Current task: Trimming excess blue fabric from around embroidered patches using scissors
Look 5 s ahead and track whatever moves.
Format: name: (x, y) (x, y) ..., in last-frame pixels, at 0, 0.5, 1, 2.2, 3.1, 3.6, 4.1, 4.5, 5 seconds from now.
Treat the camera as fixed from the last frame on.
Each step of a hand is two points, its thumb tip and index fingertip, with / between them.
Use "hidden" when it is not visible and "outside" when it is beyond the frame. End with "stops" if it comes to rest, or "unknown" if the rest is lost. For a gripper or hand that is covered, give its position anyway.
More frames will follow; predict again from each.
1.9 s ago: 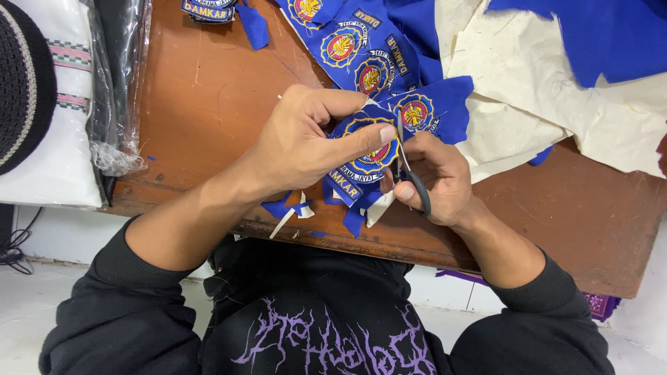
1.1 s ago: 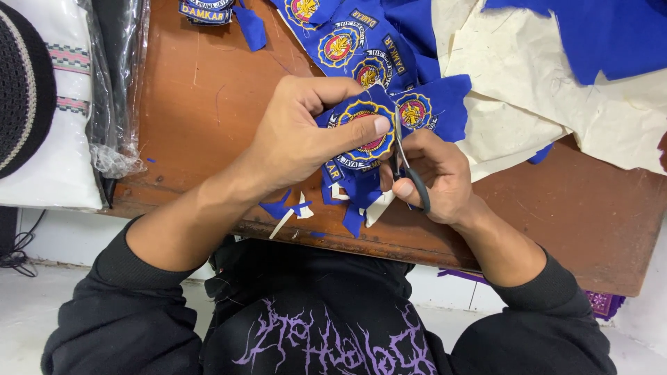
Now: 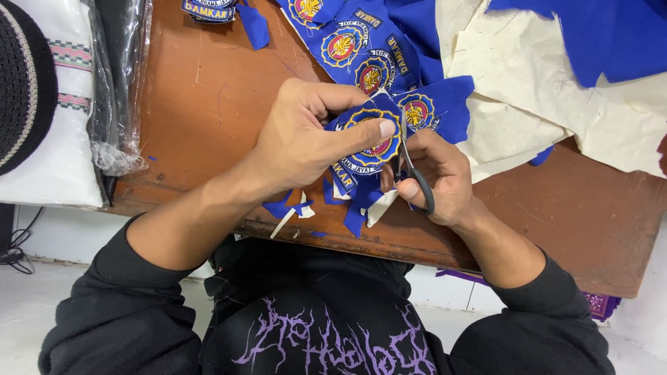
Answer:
blue embroidered DAMKAR patch: (367, 141) (365, 138) (362, 142) (362, 145) (363, 143) (364, 143) (365, 143) (368, 148) (368, 155)
left hand: (392, 124)/(366, 143) (390, 123)/(370, 139) (387, 128)/(364, 147) (388, 130)/(357, 150) (391, 129)/(369, 148) (392, 126)/(347, 146) (387, 118)/(367, 137) (389, 123)/(336, 142) (388, 127)/(330, 145)

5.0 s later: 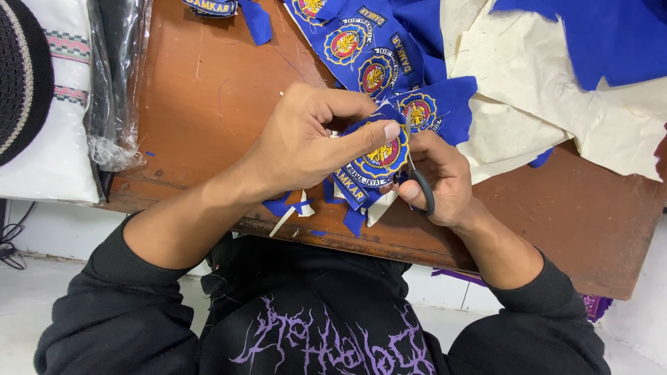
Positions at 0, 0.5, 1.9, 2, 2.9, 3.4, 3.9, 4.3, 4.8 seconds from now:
blue embroidered DAMKAR patch: (373, 154) (376, 154) (379, 155) (379, 155) (378, 157) (380, 158) (386, 164) stops
left hand: (393, 126)/(335, 144) (396, 125)/(342, 149) (396, 122)/(334, 142) (396, 122)/(340, 142) (396, 125)/(348, 151) (397, 126)/(346, 147) (405, 132)/(338, 149) (404, 132)/(337, 146) (403, 130)/(348, 148)

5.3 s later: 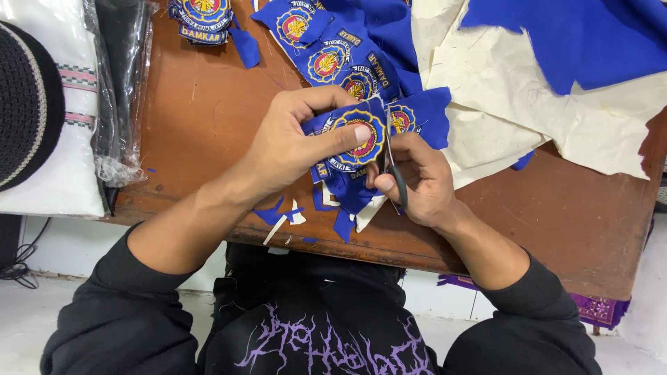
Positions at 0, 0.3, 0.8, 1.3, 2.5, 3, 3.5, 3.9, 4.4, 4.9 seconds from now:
blue embroidered DAMKAR patch: (349, 135) (352, 126) (361, 80) (345, 104) (344, 107) (343, 109) stops
left hand: (370, 131)/(360, 131) (362, 126)/(361, 90) (359, 115)/(340, 64) (376, 127)/(371, 130) (374, 124)/(370, 131) (373, 131)/(367, 138) (373, 132)/(367, 143) (372, 133)/(365, 144) (370, 130)/(364, 141) (368, 128)/(361, 131)
right hand: (377, 181)/(376, 159) (381, 169)/(379, 145) (374, 159)/(377, 144) (372, 169)/(368, 153) (379, 179)/(367, 147) (384, 184)/(366, 154) (380, 184)/(365, 155) stops

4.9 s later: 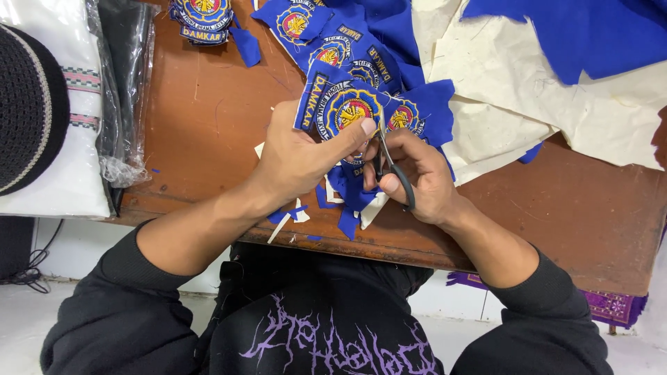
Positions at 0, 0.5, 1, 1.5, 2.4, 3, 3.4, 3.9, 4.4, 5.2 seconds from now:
blue embroidered DAMKAR patch: (345, 109) (346, 111) (346, 112) (345, 110) (347, 114) (338, 121) (341, 119) (339, 118) (342, 124) (344, 126)
left hand: (368, 123)/(362, 126) (386, 126)/(380, 137) (386, 127)/(377, 136) (376, 119)/(370, 128) (355, 96)/(362, 100) (372, 128)/(366, 125) (370, 129)/(365, 125) (364, 121)/(358, 134) (368, 128)/(359, 146) (367, 128)/(358, 151)
right hand: (379, 181)/(363, 152) (380, 177)/(364, 152) (378, 176)/(363, 149) (377, 176)/(363, 149) (381, 178)/(370, 150) (374, 183)/(363, 156) (371, 185)/(364, 156) (385, 178)/(374, 163) (383, 180)/(368, 159) (381, 180)/(367, 154)

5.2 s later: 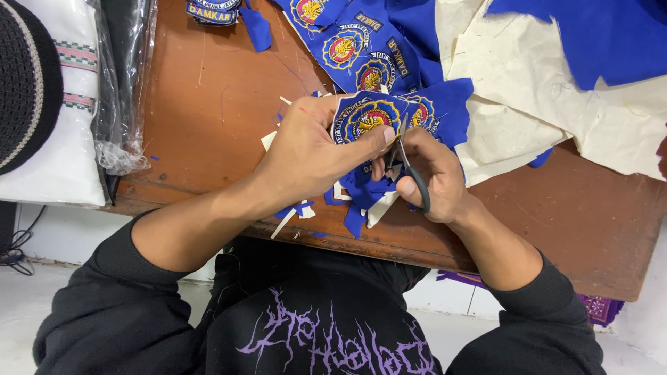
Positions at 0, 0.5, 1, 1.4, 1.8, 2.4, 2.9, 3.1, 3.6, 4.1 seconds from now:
left hand: (392, 128)/(380, 152) (393, 125)/(376, 160) (397, 122)/(375, 166) (399, 121)/(379, 159) (397, 123)/(378, 156) (396, 121)/(373, 159) (396, 122)/(377, 158) (397, 123)/(376, 155) (399, 122)/(377, 161) (398, 124)/(374, 163)

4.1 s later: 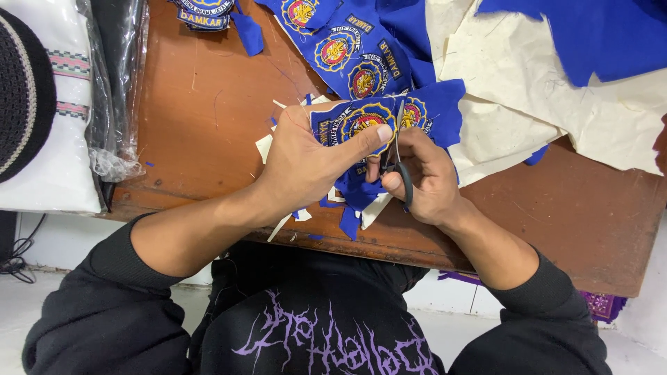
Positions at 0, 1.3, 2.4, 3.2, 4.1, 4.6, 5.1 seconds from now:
blue embroidered DAMKAR patch: (356, 126) (356, 126) (355, 128) (354, 127) (356, 128) (357, 112) (353, 118)
left hand: (389, 125)/(366, 165) (388, 125)/(379, 148) (386, 127)/(375, 158) (386, 125)/(374, 161) (388, 129)/(374, 161) (375, 114)/(373, 118) (383, 121)/(373, 143)

